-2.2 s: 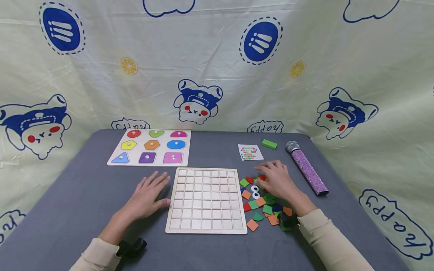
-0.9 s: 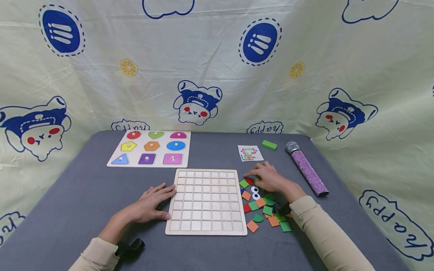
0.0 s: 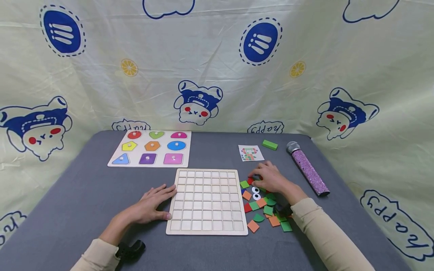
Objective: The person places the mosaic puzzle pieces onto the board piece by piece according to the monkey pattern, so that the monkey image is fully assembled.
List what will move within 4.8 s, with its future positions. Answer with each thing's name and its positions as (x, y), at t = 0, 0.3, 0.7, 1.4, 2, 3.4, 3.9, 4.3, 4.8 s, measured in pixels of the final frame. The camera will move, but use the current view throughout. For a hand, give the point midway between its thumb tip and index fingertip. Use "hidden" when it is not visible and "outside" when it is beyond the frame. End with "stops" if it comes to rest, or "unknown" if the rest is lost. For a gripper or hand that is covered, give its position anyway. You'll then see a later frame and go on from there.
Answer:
red quarter-circle tile: (250, 181) (251, 180) (251, 181) (242, 177) (219, 177) (191, 180) stops
right hand: (258, 179) (259, 180) (259, 180) (250, 177) (228, 176) (201, 180) (202, 179) (215, 175) (241, 177)

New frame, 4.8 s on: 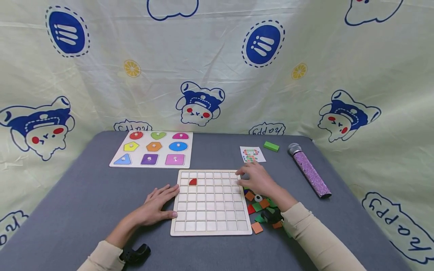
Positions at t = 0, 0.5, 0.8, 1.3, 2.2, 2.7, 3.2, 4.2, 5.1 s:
light green square tile: (246, 185) (246, 185) (246, 185) (246, 185) (223, 177) (207, 178) (202, 180) stops
right hand: (243, 178) (254, 183) (254, 184) (255, 184) (233, 177) (217, 178) (212, 180) (219, 177) (267, 184)

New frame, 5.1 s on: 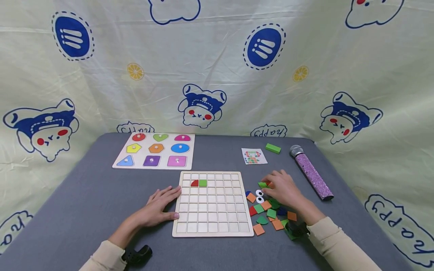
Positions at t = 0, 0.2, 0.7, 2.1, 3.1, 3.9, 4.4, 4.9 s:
light green square tile: (267, 190) (267, 190) (266, 190) (246, 182) (213, 182) stops
right hand: (268, 185) (272, 188) (273, 190) (255, 183) (223, 182) (220, 183) (232, 179) (257, 180)

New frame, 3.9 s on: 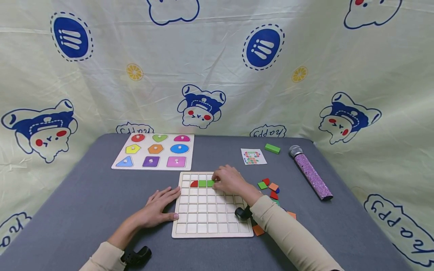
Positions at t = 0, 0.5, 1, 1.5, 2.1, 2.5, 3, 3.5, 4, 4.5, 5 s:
light green square tile: (262, 185) (262, 185) (261, 185) (261, 185) (262, 185) (259, 184) (242, 180) (224, 182) (219, 183) stops
right hand: (220, 183) (232, 179) (257, 180) (268, 184) (270, 184) (266, 183) (250, 181) (232, 182) (227, 183) (227, 183) (235, 178)

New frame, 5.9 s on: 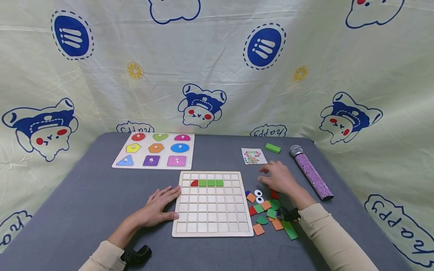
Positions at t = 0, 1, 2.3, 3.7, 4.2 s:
red quarter-circle tile: hidden (266, 182) (235, 180) (227, 183) (228, 183)
right hand: (266, 174) (272, 181) (241, 181) (233, 182) (246, 178)

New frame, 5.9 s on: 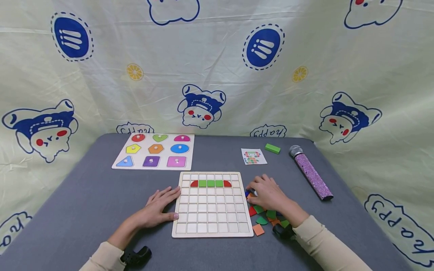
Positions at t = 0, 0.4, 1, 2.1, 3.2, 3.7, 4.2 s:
dark blue rounded tile: (247, 193) (247, 194) (247, 192) (236, 188) (187, 190) stops
right hand: (254, 194) (255, 193) (254, 192) (244, 188) (198, 188) stops

